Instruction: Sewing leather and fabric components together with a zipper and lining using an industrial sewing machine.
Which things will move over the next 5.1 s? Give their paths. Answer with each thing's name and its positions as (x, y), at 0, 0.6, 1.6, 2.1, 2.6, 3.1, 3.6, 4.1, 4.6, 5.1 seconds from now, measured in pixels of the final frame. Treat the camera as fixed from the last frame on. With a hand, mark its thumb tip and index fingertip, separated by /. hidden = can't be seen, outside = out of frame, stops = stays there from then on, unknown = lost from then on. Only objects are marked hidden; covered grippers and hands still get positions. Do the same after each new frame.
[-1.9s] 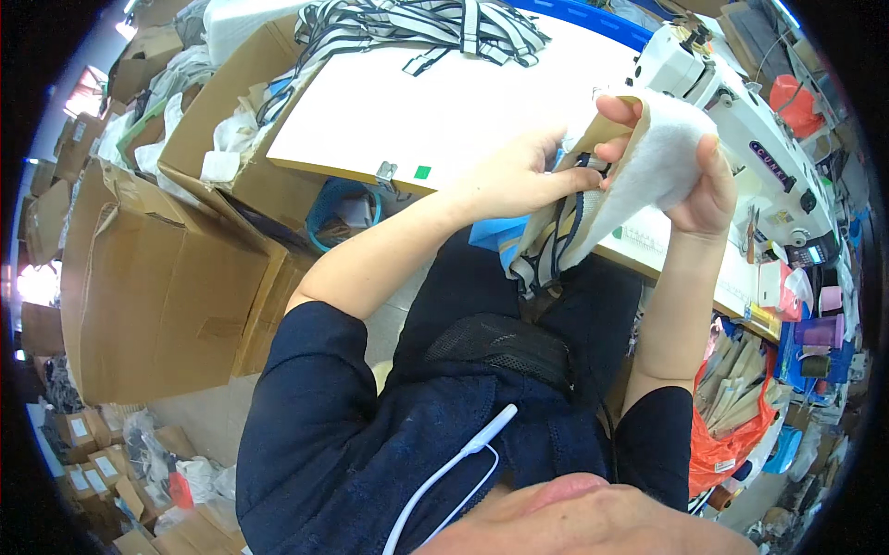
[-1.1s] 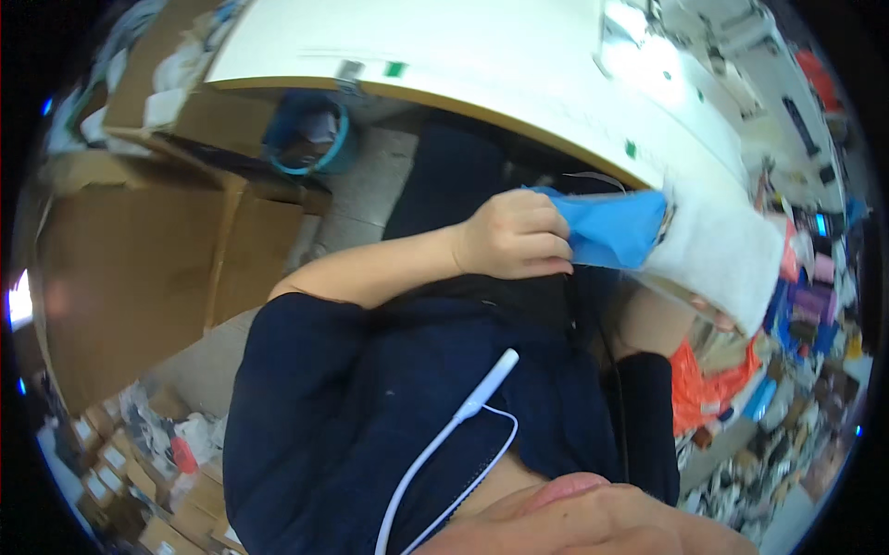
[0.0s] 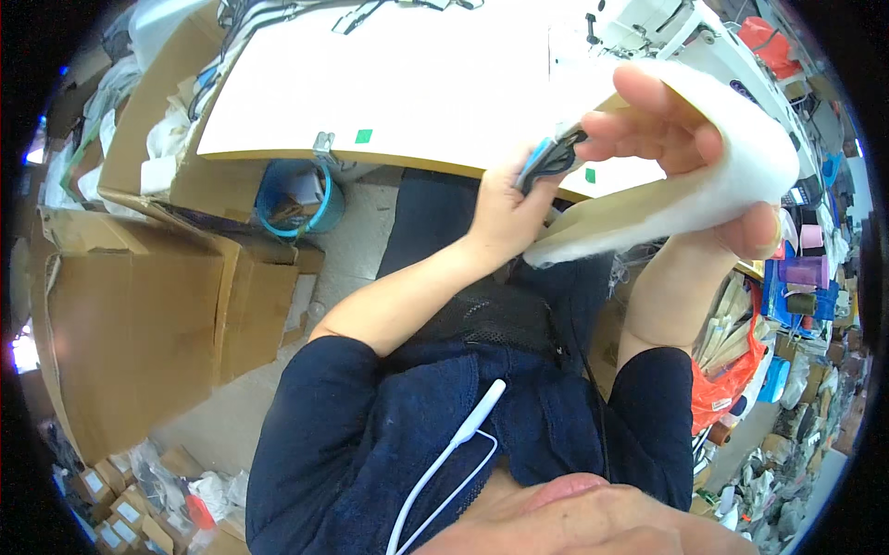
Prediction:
beige bag panel with blue lining and striped strap: (653, 201) (500, 78) (579, 132) (566, 134) (568, 134) (563, 139) (564, 133) (567, 132) (573, 138) (581, 116)
left hand: (553, 175)/(560, 156) (461, 29)/(439, 24) (585, 115)/(602, 109) (584, 110)/(589, 105) (581, 116)/(591, 108) (581, 115)/(592, 109) (578, 106)/(591, 96) (578, 102)/(587, 93) (581, 119)/(595, 104) (585, 103)/(596, 93)
right hand: (789, 231)/(699, 106) (665, 174)/(626, 111) (699, 174)/(684, 169) (615, 146)/(610, 133) (604, 144)/(604, 127) (591, 135)/(606, 119) (608, 123)/(614, 112) (604, 114)/(611, 101) (604, 150)/(601, 127) (613, 135)/(609, 115)

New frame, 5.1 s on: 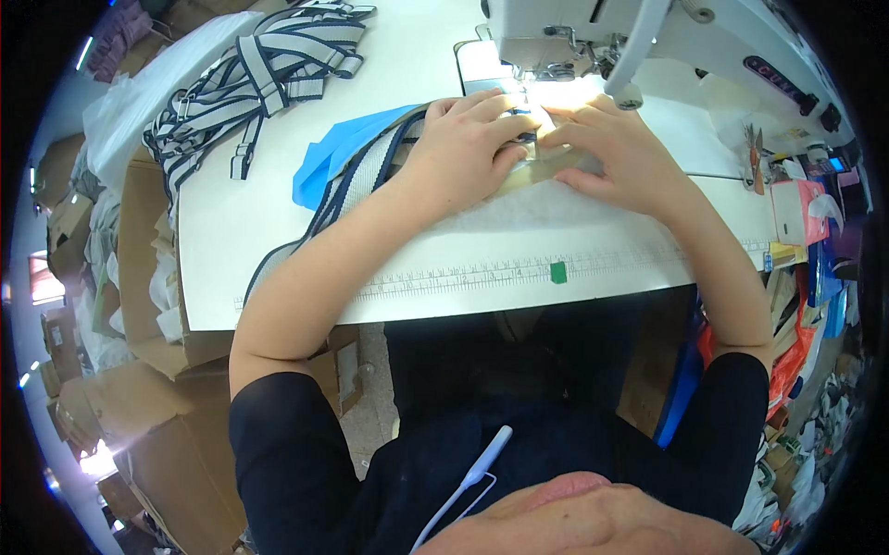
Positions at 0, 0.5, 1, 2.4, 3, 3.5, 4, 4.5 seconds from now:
beige bag panel with blue lining and striped strap: (517, 169) (516, 171) (521, 167) (510, 144) (503, 131) (504, 128) (500, 126) (498, 156)
left hand: (517, 149)/(527, 124) (518, 145)/(529, 122) (519, 152)/(529, 126) (508, 114)/(509, 106) (502, 94)/(503, 86) (503, 89)/(500, 83) (508, 91)/(503, 79) (492, 135)/(497, 115)
right hand: (566, 178)/(554, 151) (566, 170)/(554, 142) (562, 170)/(553, 146) (559, 142)/(550, 127) (574, 127)/(547, 106) (574, 117)/(549, 100) (569, 122)/(546, 105) (562, 152)/(556, 137)

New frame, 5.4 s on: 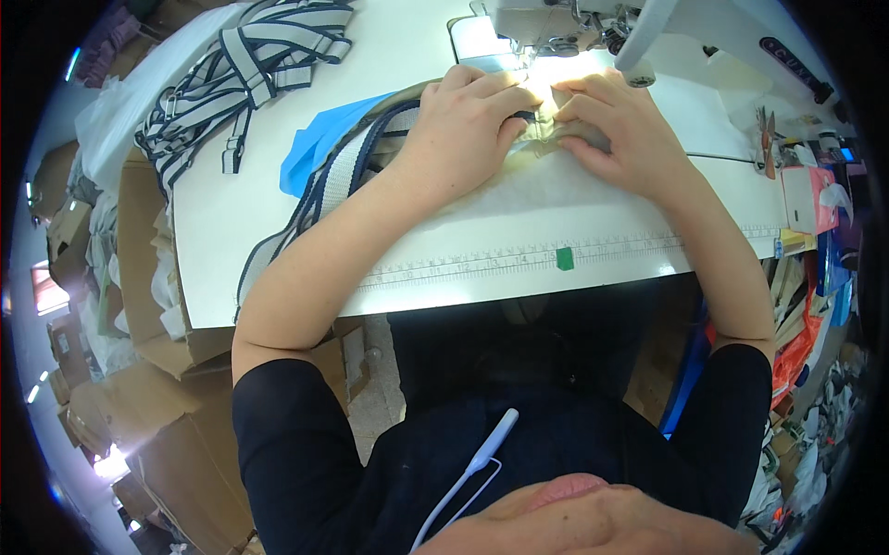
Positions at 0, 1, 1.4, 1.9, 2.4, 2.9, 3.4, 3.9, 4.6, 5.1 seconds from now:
beige bag panel with blue lining and striped strap: (521, 150) (522, 142) (521, 143) (516, 129) (512, 120) (507, 114) (497, 106) (484, 116) (436, 137) (469, 97)
left hand: (518, 122)/(529, 105) (515, 118)/(527, 97) (517, 119)/(525, 104) (515, 107)/(520, 100) (508, 97)/(510, 86) (505, 82)/(503, 67) (500, 51)/(490, 48) (492, 59)/(492, 51) (262, 251)/(280, 215) (445, 181)/(466, 131)
right hand: (571, 138)/(572, 122) (567, 132)/(567, 114) (565, 132)/(560, 120) (565, 125)/(560, 118) (565, 120)/(554, 109) (562, 111)/(547, 98) (571, 101)/(553, 82) (569, 128)/(563, 94) (612, 118)/(605, 112) (640, 120)/(636, 106)

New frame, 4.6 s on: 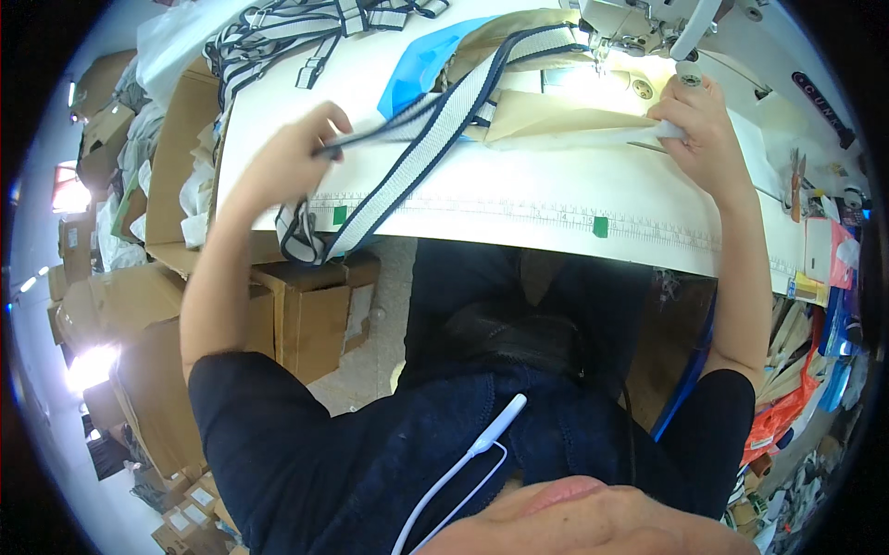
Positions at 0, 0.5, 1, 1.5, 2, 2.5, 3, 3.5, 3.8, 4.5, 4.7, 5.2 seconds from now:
beige bag panel with blue lining and striped strap: (507, 97) (543, 73) (561, 82) (577, 69) (582, 65) (590, 79) (593, 86) (596, 78) (604, 88) (598, 81) stops
left hand: (312, 165)/(339, 136) (506, 136)/(537, 95) (522, 81)/(533, 83) (576, 124)/(586, 89) (578, 105)/(586, 94) (570, 77)/(558, 75) (569, 66)/(570, 69) (590, 120)/(600, 103) (580, 119)/(586, 107) (582, 118)/(594, 101) (579, 120)/(592, 103) (577, 110)/(589, 98)
right hand: (662, 123)/(657, 115) (686, 134)/(685, 120) (638, 144)/(632, 86) (683, 108)/(675, 100) (609, 119)/(614, 79) (621, 102)/(635, 79) (630, 98)/(628, 88) (646, 129)/(625, 111) (644, 140)/(639, 139) (634, 156)/(611, 142) (636, 160)/(607, 142) (639, 145)/(607, 129)

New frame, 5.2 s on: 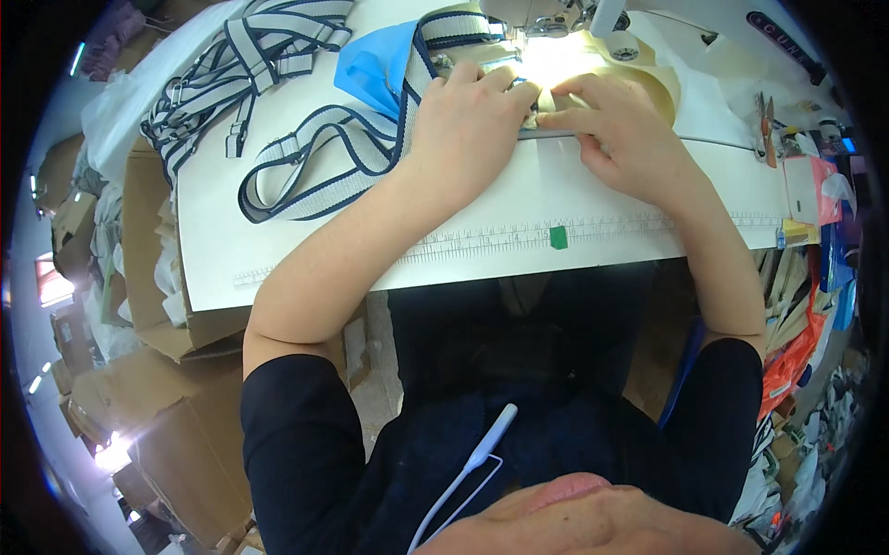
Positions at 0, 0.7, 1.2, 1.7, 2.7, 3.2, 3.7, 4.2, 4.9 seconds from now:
beige bag panel with blue lining and striped strap: (525, 72) (531, 68) (522, 67) (524, 66) (513, 51) (515, 49) (515, 37) (523, 76) (526, 82)
left hand: (511, 112)/(522, 95) (504, 103)/(516, 90) (506, 109)/(518, 98) (502, 91)/(508, 86) (492, 55)/(493, 51) (485, 50)/(484, 48) (490, 55)/(493, 39) (495, 106)/(510, 89) (500, 100)/(520, 82)
right hand: (587, 132)/(549, 124) (591, 121)/(548, 112) (590, 117)/(549, 108) (585, 109)/(542, 98) (587, 93)/(536, 70) (579, 100)/(546, 67) (587, 84)/(553, 54) (569, 131)/(569, 111) (558, 125)/(556, 90)

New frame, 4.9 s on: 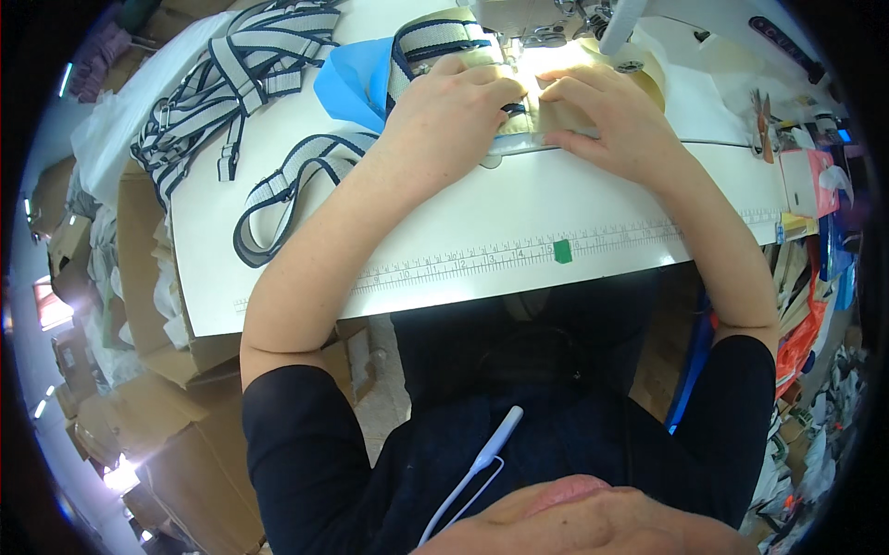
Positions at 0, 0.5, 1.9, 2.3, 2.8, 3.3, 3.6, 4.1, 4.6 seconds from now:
beige bag panel with blue lining and striped strap: (521, 90) (518, 83) (514, 78) (509, 63) (497, 63) (502, 46) (501, 48) (393, 109) (367, 137)
left hand: (495, 111)/(515, 91) (500, 117)/(519, 97) (494, 103)/(502, 94) (495, 83)/(500, 75) (489, 66)/(493, 54) (488, 53)/(482, 49) (488, 53)/(482, 49) (407, 137)/(386, 101) (361, 79)/(325, 60)
right hand: (555, 134)/(552, 97) (553, 136)/(555, 103) (554, 121)/(543, 109) (555, 109)/(540, 97) (564, 108)/(536, 86) (580, 94)/(538, 64) (581, 91)/(554, 72) (577, 95)/(558, 82) (456, 188)/(405, 159)

